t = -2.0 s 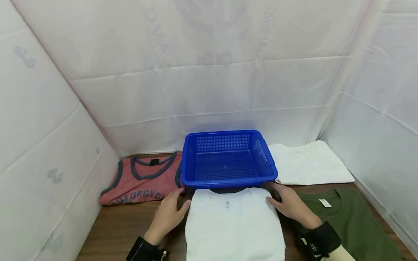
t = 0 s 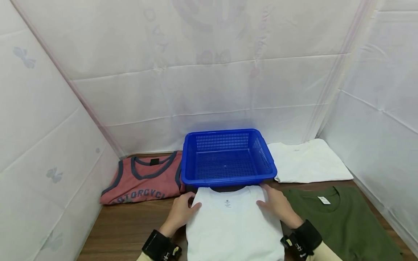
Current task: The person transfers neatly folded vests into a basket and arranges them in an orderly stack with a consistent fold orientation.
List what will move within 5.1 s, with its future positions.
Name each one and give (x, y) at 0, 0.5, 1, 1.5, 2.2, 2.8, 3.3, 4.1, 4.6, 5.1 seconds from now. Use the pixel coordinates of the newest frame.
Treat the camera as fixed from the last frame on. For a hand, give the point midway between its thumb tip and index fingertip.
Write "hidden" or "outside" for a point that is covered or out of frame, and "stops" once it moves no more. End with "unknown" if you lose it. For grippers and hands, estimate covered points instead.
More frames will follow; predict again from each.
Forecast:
folded white vest: (234, 226) (235, 225) (236, 224) (235, 225) (235, 224) (233, 224) (231, 221) (228, 204) (229, 193) (228, 184)
left hand: (194, 202) (200, 200) (196, 201) (197, 201) (193, 206) (191, 209) (187, 202) (175, 188) (178, 184) (182, 174)
right hand: (255, 194) (257, 191) (256, 193) (258, 202) (260, 203) (261, 201) (261, 195) (264, 180) (271, 174) (264, 168)

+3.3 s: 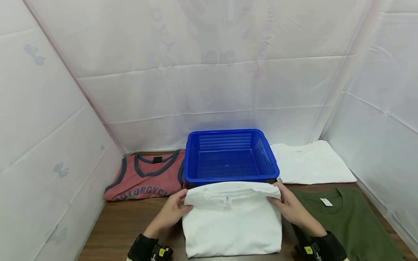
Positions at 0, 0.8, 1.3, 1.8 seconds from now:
folded white vest: (233, 220) (230, 203) (231, 192) (230, 183)
left hand: (189, 201) (177, 186) (180, 182) (185, 172)
right hand: (262, 195) (266, 180) (274, 175) (266, 168)

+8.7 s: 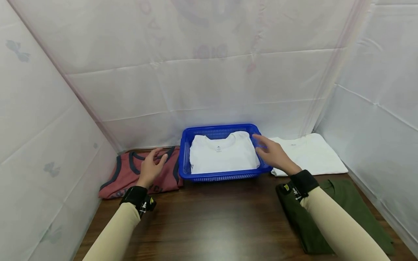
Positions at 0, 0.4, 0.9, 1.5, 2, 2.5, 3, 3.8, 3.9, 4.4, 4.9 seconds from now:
red vest with navy trim: (144, 175) (144, 175) (145, 174) (144, 178) (143, 189) (142, 202) (140, 216) (145, 218) (145, 218) (144, 218) (152, 220)
left hand: (159, 152) (159, 162) (161, 171) (161, 177) (162, 188) (163, 202) (164, 216) (118, 192) (118, 194) (121, 195) (128, 199)
right hand: (251, 142) (262, 141) (272, 144) (275, 150) (275, 153) (274, 154) (274, 154) (275, 158) (276, 160) (277, 170) (273, 175)

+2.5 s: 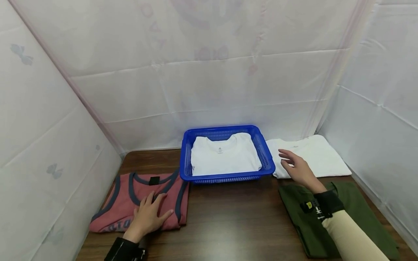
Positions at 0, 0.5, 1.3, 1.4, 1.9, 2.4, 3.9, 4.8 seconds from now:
red vest with navy trim: (143, 204) (141, 218) (146, 219) (146, 219) (146, 219) (153, 221) (196, 223) (224, 223)
left hand: (164, 203) (165, 217) (120, 193) (120, 196) (123, 197) (129, 200) (162, 200) (185, 200)
right hand: (276, 156) (276, 156) (276, 160) (277, 161) (279, 172) (275, 176) (261, 194) (255, 196)

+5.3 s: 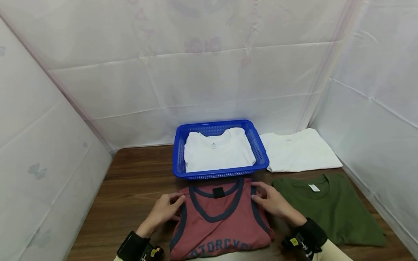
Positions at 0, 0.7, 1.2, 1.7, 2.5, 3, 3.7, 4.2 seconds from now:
red vest with navy trim: (220, 219) (223, 216) (223, 216) (223, 215) (223, 214) (224, 213) (227, 216) (230, 208)
left hand: (179, 197) (181, 195) (179, 196) (182, 201) (185, 206) (186, 204) (187, 210) (183, 206)
right hand: (246, 191) (245, 197) (245, 197) (245, 195) (244, 196) (246, 196) (253, 198) (263, 191)

